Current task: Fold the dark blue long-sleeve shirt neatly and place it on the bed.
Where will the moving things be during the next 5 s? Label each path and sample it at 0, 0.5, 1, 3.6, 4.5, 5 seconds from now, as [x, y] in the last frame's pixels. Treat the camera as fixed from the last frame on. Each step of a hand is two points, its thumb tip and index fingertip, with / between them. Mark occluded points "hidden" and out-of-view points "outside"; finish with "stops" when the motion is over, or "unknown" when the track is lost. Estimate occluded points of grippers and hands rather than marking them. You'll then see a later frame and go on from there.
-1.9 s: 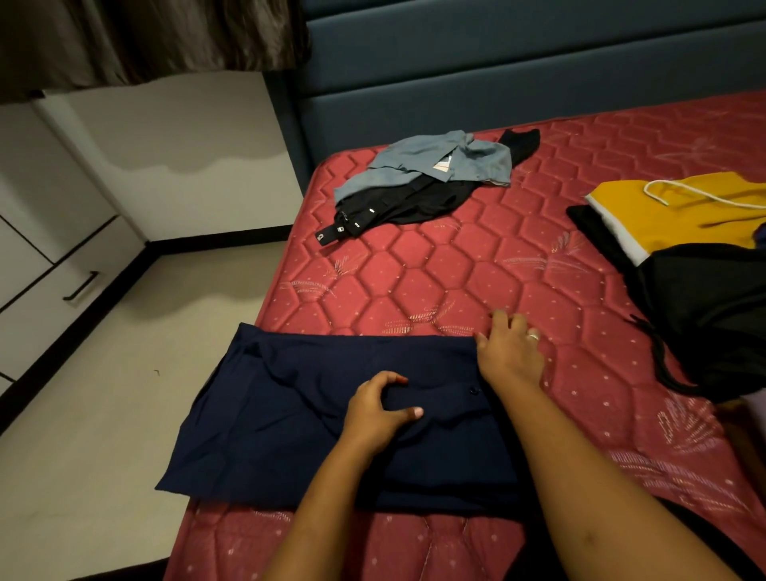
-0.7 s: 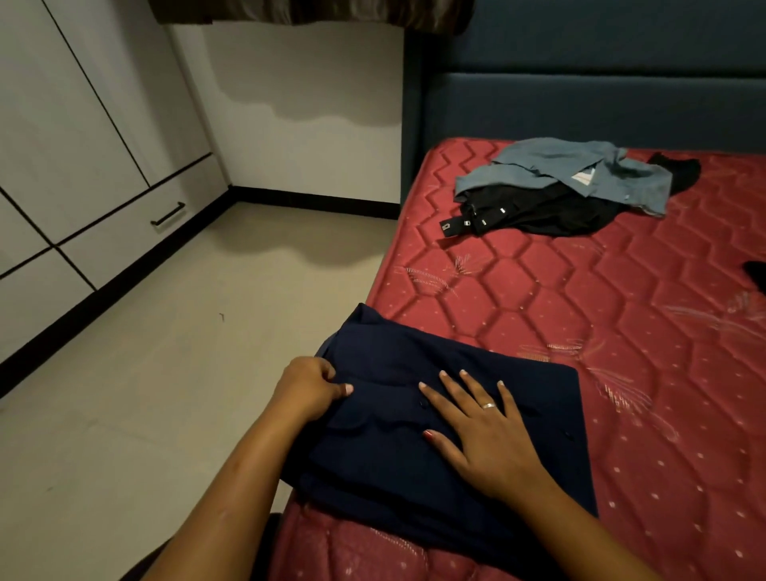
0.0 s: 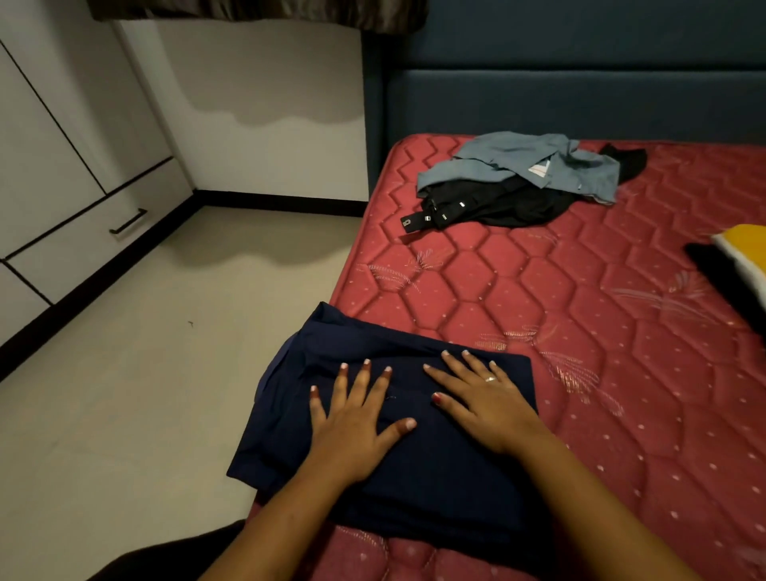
dark blue button-up shirt: [393, 431] [402, 434] [395, 434] [467, 436] [474, 426] [470, 432]
left hand: [412, 420]/[388, 364] [399, 403]/[359, 346] [410, 395]/[392, 348] [299, 399]/[340, 385] [346, 393]/[337, 409] [380, 382]/[373, 356]
right hand: [440, 397]/[428, 359] [503, 360]/[508, 364] [404, 395]/[400, 360] [434, 436]/[441, 382] [354, 468]/[344, 417] [411, 380]/[416, 343]

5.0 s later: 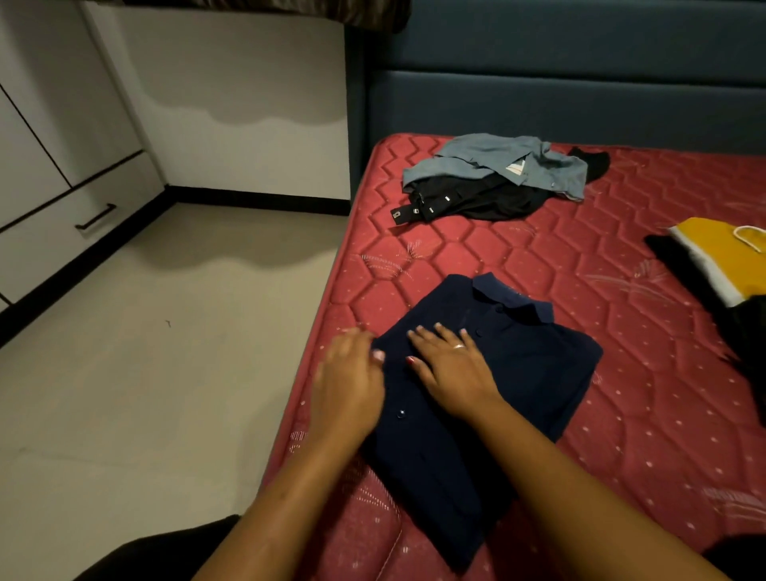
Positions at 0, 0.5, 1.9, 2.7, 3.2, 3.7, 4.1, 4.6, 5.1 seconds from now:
dark blue button-up shirt: [469, 401] [466, 400] [489, 382] [475, 376] [467, 373] [486, 399] [499, 404] [590, 373] outside
left hand: [386, 357]/[376, 335] [445, 413]/[406, 353] [515, 314]/[491, 319] [521, 320]/[498, 290] [523, 329]/[485, 295] [390, 408]/[325, 392] [431, 438]/[391, 399] [509, 377]/[476, 331] outside
right hand: [411, 357]/[413, 324] [455, 330]/[466, 297] [580, 305]/[574, 299] [533, 324]/[521, 306] [526, 335]/[537, 313] [541, 361]/[578, 328] [509, 384]/[537, 332] [605, 355]/[616, 287] outside

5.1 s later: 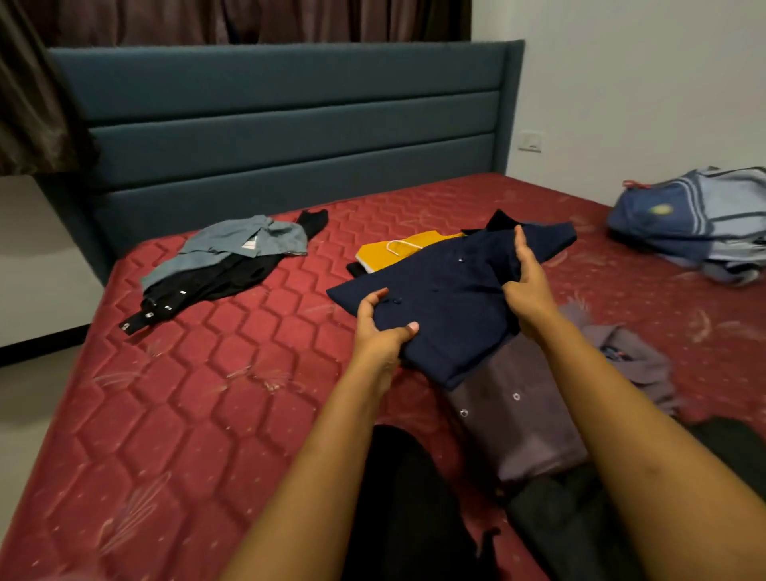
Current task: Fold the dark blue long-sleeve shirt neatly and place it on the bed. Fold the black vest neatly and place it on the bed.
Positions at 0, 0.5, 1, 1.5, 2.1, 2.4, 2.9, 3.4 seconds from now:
dark blue button-up shirt: [452, 297] [549, 387] [547, 398] [548, 409] [474, 369] stops
left hand: [418, 327]/[392, 291] [487, 423]/[480, 386] [536, 405]/[510, 360] [532, 408]/[496, 366] [334, 363]/[316, 320] [134, 370]/[95, 342] [101, 369]/[80, 342] [151, 368]/[127, 345]
right hand: [507, 289]/[517, 232] [594, 417]/[644, 385] [553, 337]/[571, 317] [548, 353]/[565, 335] [414, 336]/[426, 318] [236, 331]/[234, 312] [151, 322]/[149, 323] [170, 306]/[160, 273]

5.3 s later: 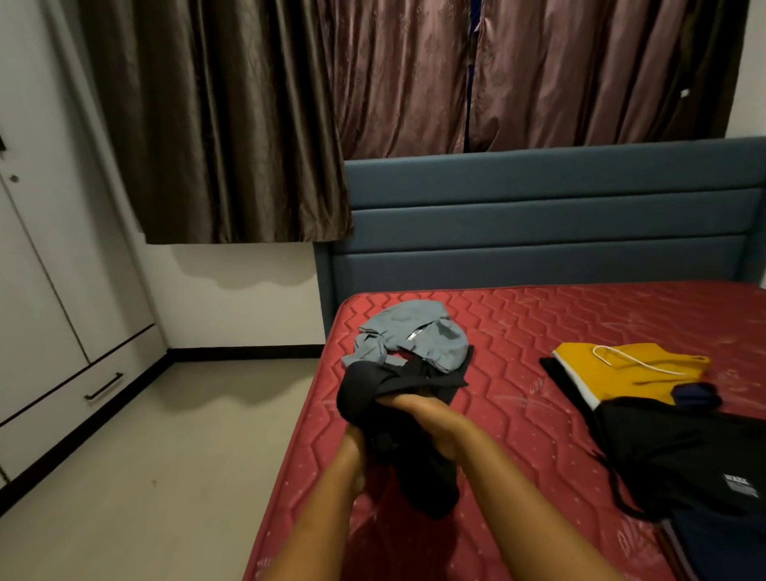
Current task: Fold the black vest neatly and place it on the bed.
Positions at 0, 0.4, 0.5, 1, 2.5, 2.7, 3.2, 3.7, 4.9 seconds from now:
black trousers: [407, 425] [408, 486] [401, 498] [362, 503] [373, 511] [368, 509] [362, 520] [361, 523] [362, 530]
right hand: [372, 407]/[373, 405] [366, 397]/[368, 371] [366, 425]/[357, 379] [358, 508]/[350, 449] [351, 538]/[336, 531] [348, 535]/[341, 531] [350, 557]/[350, 543] [348, 556]/[341, 549] [342, 565]/[347, 541]

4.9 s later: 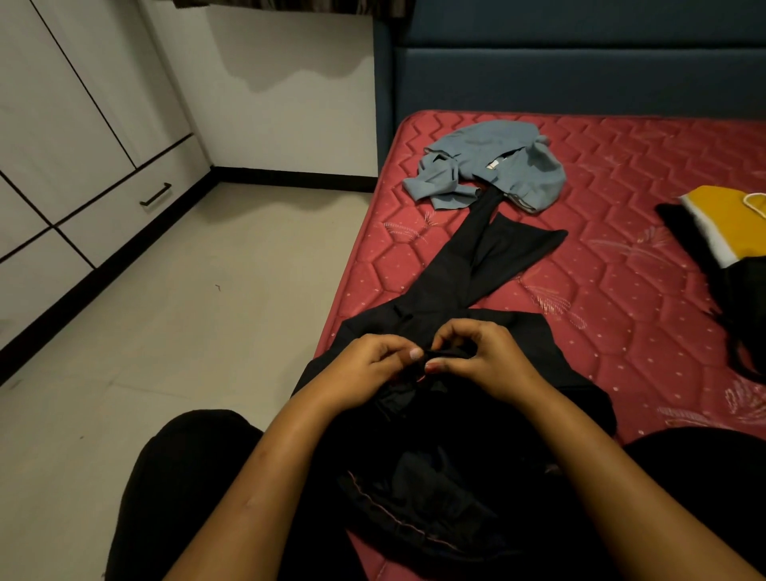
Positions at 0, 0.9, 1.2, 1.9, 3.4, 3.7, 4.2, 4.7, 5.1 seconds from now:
black trousers: [443, 341] [438, 334] [435, 333] [433, 339] [425, 347] [434, 347] [441, 352] stops
left hand: [427, 356]/[427, 365] [395, 373]/[412, 351] [437, 380]/[420, 384] [429, 360]/[435, 351] [421, 375]/[412, 386] [432, 384]/[427, 352] [395, 358]/[394, 339] [370, 332]/[369, 318] [340, 331]/[345, 310]
right hand: [423, 367]/[432, 347] [456, 357]/[453, 354] [439, 358]/[432, 345] [440, 370]/[453, 352] [428, 381]/[413, 365] [449, 346]/[438, 331] [467, 329]/[455, 319] [468, 335]/[468, 330] [472, 337]/[469, 329]

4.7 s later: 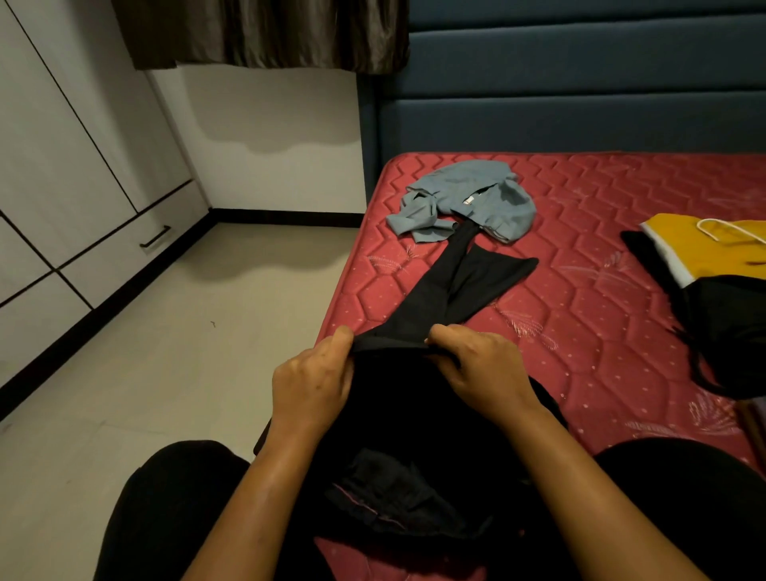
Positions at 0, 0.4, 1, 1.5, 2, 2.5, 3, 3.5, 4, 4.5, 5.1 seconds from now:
black trousers: [407, 371] [406, 373] [411, 378] outside [457, 287] [452, 294] [449, 299] [439, 320] [450, 327] [444, 339] [437, 340]
left hand: [344, 356]/[344, 343] [318, 356]/[323, 336] [285, 360]/[291, 363] outside [346, 365]/[360, 335] [352, 377]/[358, 345] [321, 376]/[338, 346] [296, 399]/[319, 362] [298, 399]/[317, 362] [296, 367]/[295, 362] [290, 399]/[311, 384]
right hand: [434, 355]/[435, 351] [439, 357]/[436, 350] [517, 349]/[506, 342] outside [554, 378]/[540, 362] [535, 370]/[522, 360] [538, 389]/[516, 364] [463, 447]/[490, 454] [484, 419]/[511, 388] [522, 437]/[513, 401] [517, 395]/[498, 369]

